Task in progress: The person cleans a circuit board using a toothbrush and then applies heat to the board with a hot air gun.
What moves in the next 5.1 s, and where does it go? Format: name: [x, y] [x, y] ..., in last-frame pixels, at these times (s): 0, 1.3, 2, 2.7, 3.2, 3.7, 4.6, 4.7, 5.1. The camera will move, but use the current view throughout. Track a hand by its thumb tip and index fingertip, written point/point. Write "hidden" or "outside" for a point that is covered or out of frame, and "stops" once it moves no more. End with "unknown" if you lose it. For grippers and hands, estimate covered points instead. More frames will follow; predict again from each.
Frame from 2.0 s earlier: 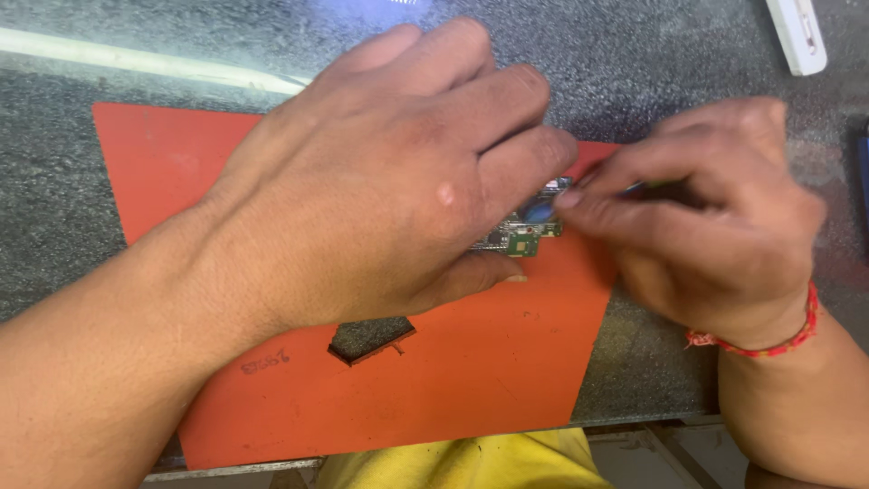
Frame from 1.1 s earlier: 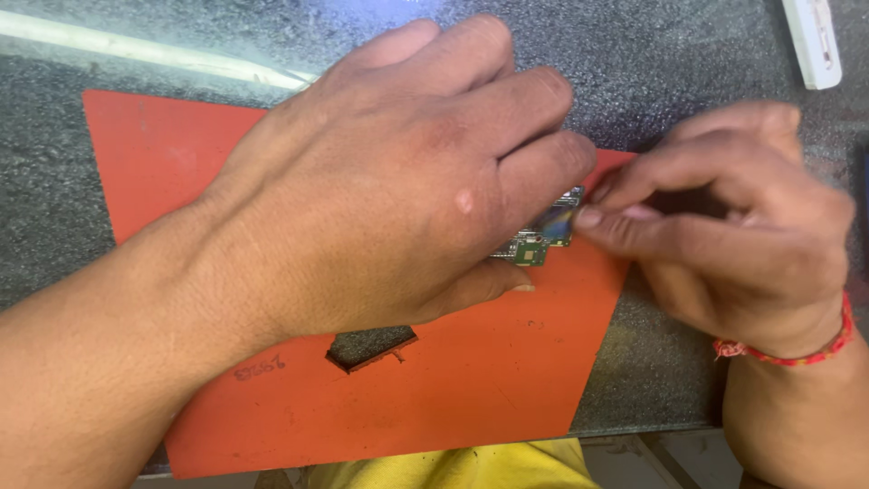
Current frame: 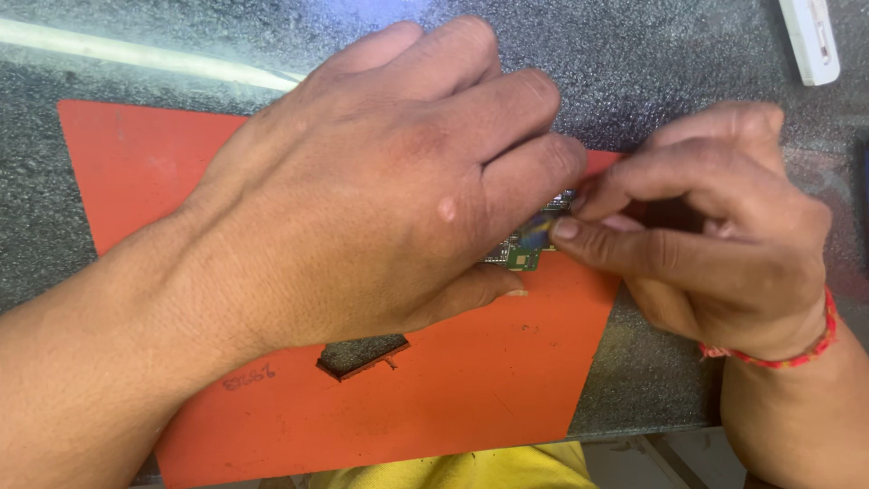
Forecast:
blue and green toothbrush: [614, 211] [633, 192] [659, 192] [678, 183] [618, 202] [551, 210] [598, 227] [593, 223] [676, 205]
small green circuit board: [509, 231] [513, 237] [510, 237] [507, 219] [509, 218] [492, 228] [501, 237] [502, 239] [514, 232]
left hand: [505, 296]/[558, 174] [506, 306]/[540, 192] [457, 299]/[460, 185] [483, 321]/[449, 190] [485, 319]/[441, 199] [486, 322]/[479, 177] [479, 338]/[559, 180] [481, 338]/[564, 181] [482, 336]/[551, 179]
right hand: [571, 237]/[579, 239] [569, 216]/[579, 215] [618, 225]/[604, 216] [602, 224]/[577, 219] [580, 242]/[562, 239] [522, 243]/[500, 231] [555, 245]/[543, 244] [570, 241]/[553, 237] [607, 243]/[593, 243]

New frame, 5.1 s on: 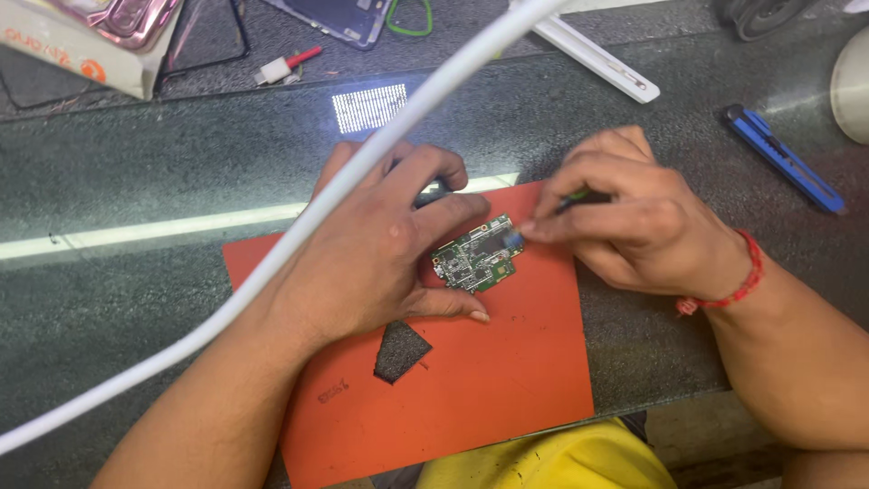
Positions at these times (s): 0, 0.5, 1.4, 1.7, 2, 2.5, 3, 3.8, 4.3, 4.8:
blue and green toothbrush: [573, 200] [540, 216] [541, 217] [562, 189] [553, 197] [560, 198] [562, 210] [539, 220] [550, 197] [547, 205]
left hand: [477, 329]/[478, 215] [481, 326]/[483, 217] [536, 330]/[504, 262] [495, 300]/[459, 231] [494, 305]/[463, 220] [483, 303]/[457, 236] [483, 302]/[460, 238] [477, 300]/[463, 228] stops
right hand: [545, 241]/[530, 244] [525, 252]/[513, 252] [522, 256]/[508, 249] [524, 227]/[518, 220] [521, 238]/[503, 236] [532, 241]/[521, 240] [524, 251]/[519, 247] [520, 252]/[513, 246] [521, 236]/[515, 232] [524, 241]/[520, 238]

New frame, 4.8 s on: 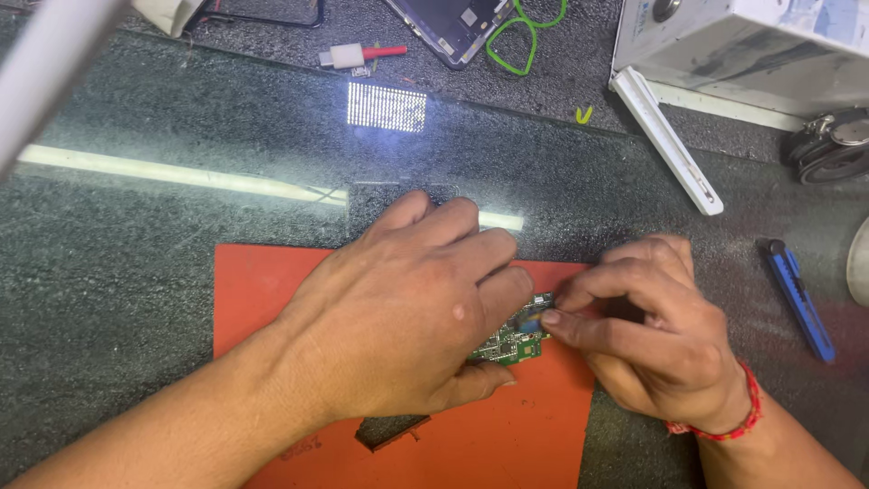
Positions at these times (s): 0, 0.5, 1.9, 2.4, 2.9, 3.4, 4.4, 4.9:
blue and green toothbrush: [603, 304] [620, 284] [603, 305] [576, 286] [612, 281] [585, 289] [625, 284] [617, 317]
left hand: [489, 385]/[499, 302] [490, 389]/[504, 303] [498, 394]/[515, 298] [494, 383]/[515, 289] [495, 385]/[525, 286] [493, 374]/[528, 274] [498, 384]/[537, 273] [492, 378]/[525, 281]
right hand: [560, 331]/[562, 330] [567, 318]/[569, 317] [559, 328]/[559, 323] [532, 316]/[527, 307] [565, 308]/[564, 304] [543, 309]/[538, 306] [584, 322]/[587, 318] [585, 358]/[580, 342]

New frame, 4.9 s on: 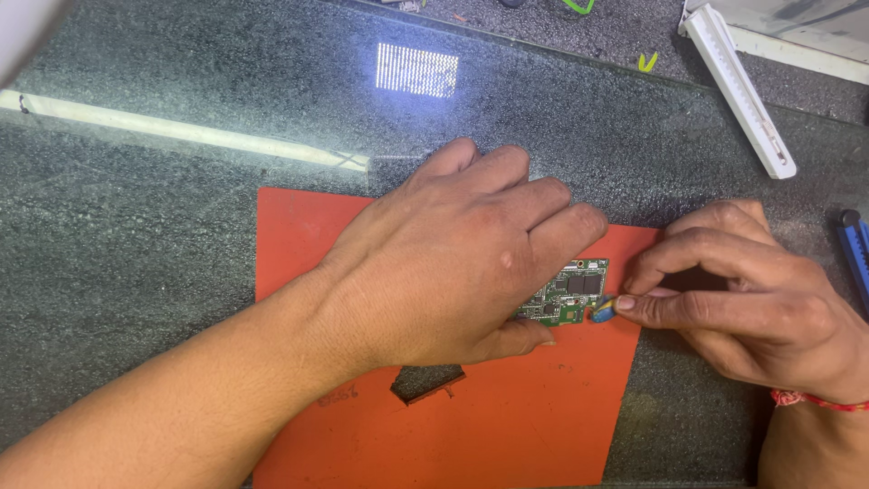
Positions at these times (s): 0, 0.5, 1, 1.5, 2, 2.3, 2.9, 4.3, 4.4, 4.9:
blue and green toothbrush: [672, 283] [653, 291] [643, 297] [662, 287] [638, 281] [588, 223] [598, 202] [751, 115] [764, 108] [764, 108]
small green circuit board: [558, 292] [558, 290] [561, 289] [556, 336] [613, 220] stops
left hand: [532, 341]/[577, 238] [527, 347]/[558, 267] [525, 343]/[549, 256] [506, 353]/[539, 294] [481, 386]/[470, 365] outside unknown
right hand: [632, 325]/[628, 308] [613, 315]/[616, 314] [612, 318]/[606, 317] [648, 289]/[623, 260] [637, 284]/[601, 260] [578, 224]/[566, 211] [577, 189]/[562, 181] outside unknown

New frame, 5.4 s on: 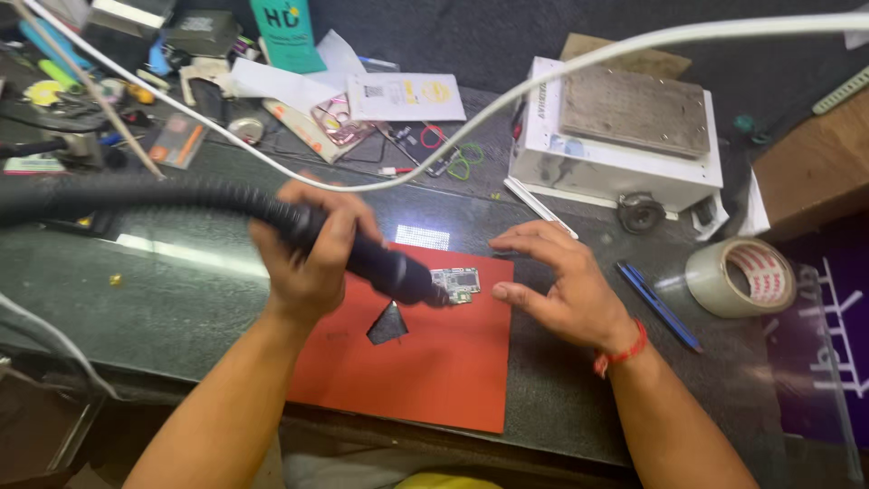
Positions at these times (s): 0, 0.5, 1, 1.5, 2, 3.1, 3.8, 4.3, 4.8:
blue and green toothbrush: [538, 253] [538, 253] [538, 253] [538, 253] [538, 253] [538, 253] [538, 253] [538, 253] [541, 224]
black hot air gun with hose: [373, 261] [397, 240] [438, 280] [383, 232] [379, 234] [385, 243] [391, 249] [377, 239] [383, 247]
left hand: [348, 223]/[341, 217] [391, 194]/[388, 212] [484, 297]/[471, 255] [409, 231]/[419, 234] [409, 229]/[413, 240] [412, 246]/[414, 247] [417, 247]/[416, 250] [401, 239]/[403, 242] [408, 245]/[409, 245]
right hand: [493, 289]/[497, 239] [464, 326]/[473, 259] [461, 302]/[477, 245] [466, 308]/[467, 257] [470, 308]/[467, 262] [478, 308]/[473, 274] [478, 309]/[473, 276] [605, 197]/[590, 197] [533, 228]/[537, 220]

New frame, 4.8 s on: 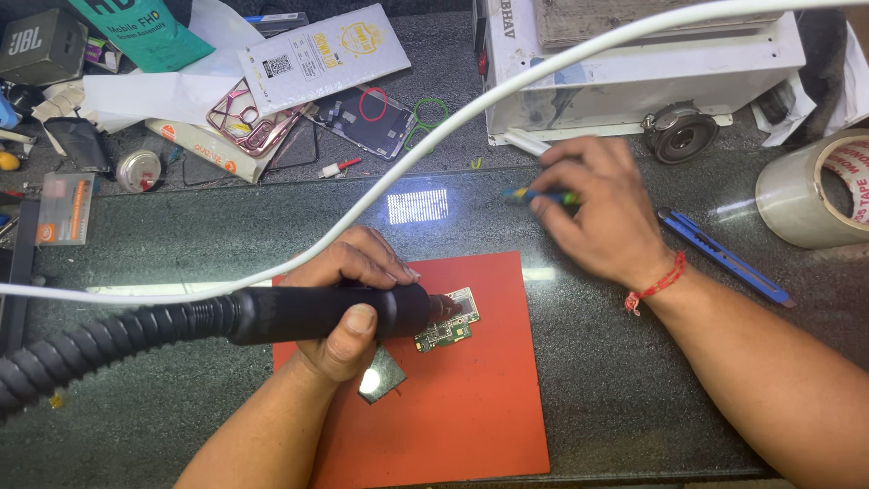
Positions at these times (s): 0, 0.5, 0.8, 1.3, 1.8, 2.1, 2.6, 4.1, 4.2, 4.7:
black hot air gun with hose: [339, 312] [338, 315] [347, 318] [344, 324] [351, 324] [339, 325] [348, 333] [349, 336] [344, 323] [344, 336]
left hand: [364, 312]/[378, 287] [365, 312]/[379, 288] [375, 317]/[390, 291] [372, 327]/[387, 296] [379, 321]/[389, 296] [368, 322]/[383, 295] [380, 335]/[392, 305] [385, 336]/[398, 305] [388, 327]/[397, 299] [383, 334]/[393, 303]
right hand: [536, 205]/[540, 194] [596, 167]/[575, 169] [615, 147]/[597, 166] [615, 150]/[596, 177] [596, 148]/[584, 170] [601, 152]/[588, 175] [583, 150]/[577, 174] [581, 156]/[575, 179] stops

